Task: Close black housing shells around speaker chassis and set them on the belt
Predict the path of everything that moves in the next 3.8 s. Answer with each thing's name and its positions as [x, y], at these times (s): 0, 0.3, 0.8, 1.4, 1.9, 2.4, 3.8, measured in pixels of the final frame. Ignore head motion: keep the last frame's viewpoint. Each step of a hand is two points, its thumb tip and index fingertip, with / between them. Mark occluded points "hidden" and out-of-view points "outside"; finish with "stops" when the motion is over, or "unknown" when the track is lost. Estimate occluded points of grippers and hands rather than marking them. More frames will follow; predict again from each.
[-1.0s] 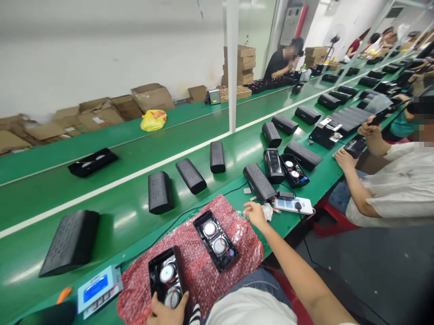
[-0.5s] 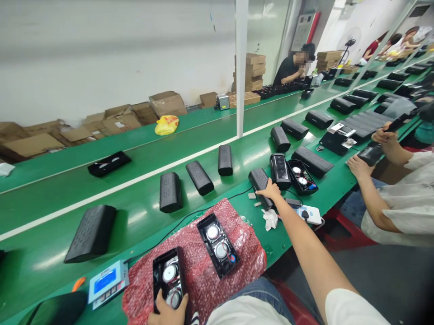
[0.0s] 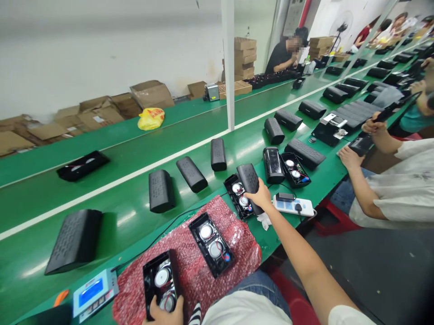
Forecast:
black patterned housing shell: [250, 185] [254, 186] [246, 193] [240, 194] stops
right hand: [246, 195]/[259, 179] [249, 190]/[256, 180] [240, 198]/[251, 185] [234, 202]/[245, 186] stops

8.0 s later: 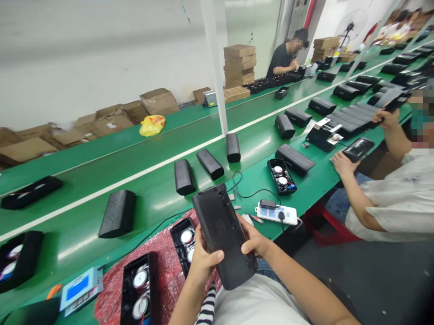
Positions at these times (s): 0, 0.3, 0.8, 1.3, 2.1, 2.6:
black speaker housing: [224, 237] [228, 243] [231, 225] [233, 225] [245, 182] [247, 183]
left hand: [223, 251]/[207, 220] [227, 251]/[212, 227] [238, 232]/[214, 214] [239, 230]/[217, 218] [213, 244]/[210, 239] outside/[169, 322]
right hand: [245, 253]/[228, 212] [247, 258]/[233, 219] [237, 228]/[233, 208] [236, 225]/[244, 211] [247, 182]/[252, 175] [238, 193]/[246, 179]

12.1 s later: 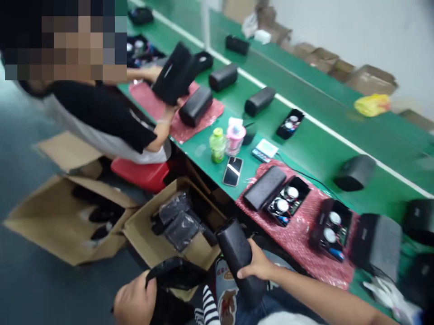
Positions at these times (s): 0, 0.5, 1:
black curved housing shell: [240, 262] [344, 242] [306, 219]
black curved housing shell: [178, 272] [270, 201] [265, 184]
black curved housing shell: [175, 283] [258, 200] [250, 175]
left hand: [152, 276]/[152, 271] [271, 174]/[265, 174] [273, 159]/[268, 162]
right hand: [238, 275]/[242, 243] [344, 239]/[339, 232] [306, 213]/[309, 217]

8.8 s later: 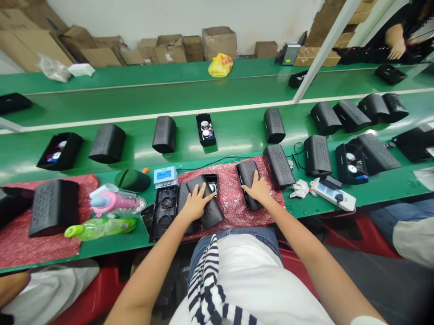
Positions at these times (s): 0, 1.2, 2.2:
left hand: [204, 205]/[215, 193] [218, 203]/[211, 187] [220, 204]/[205, 186]

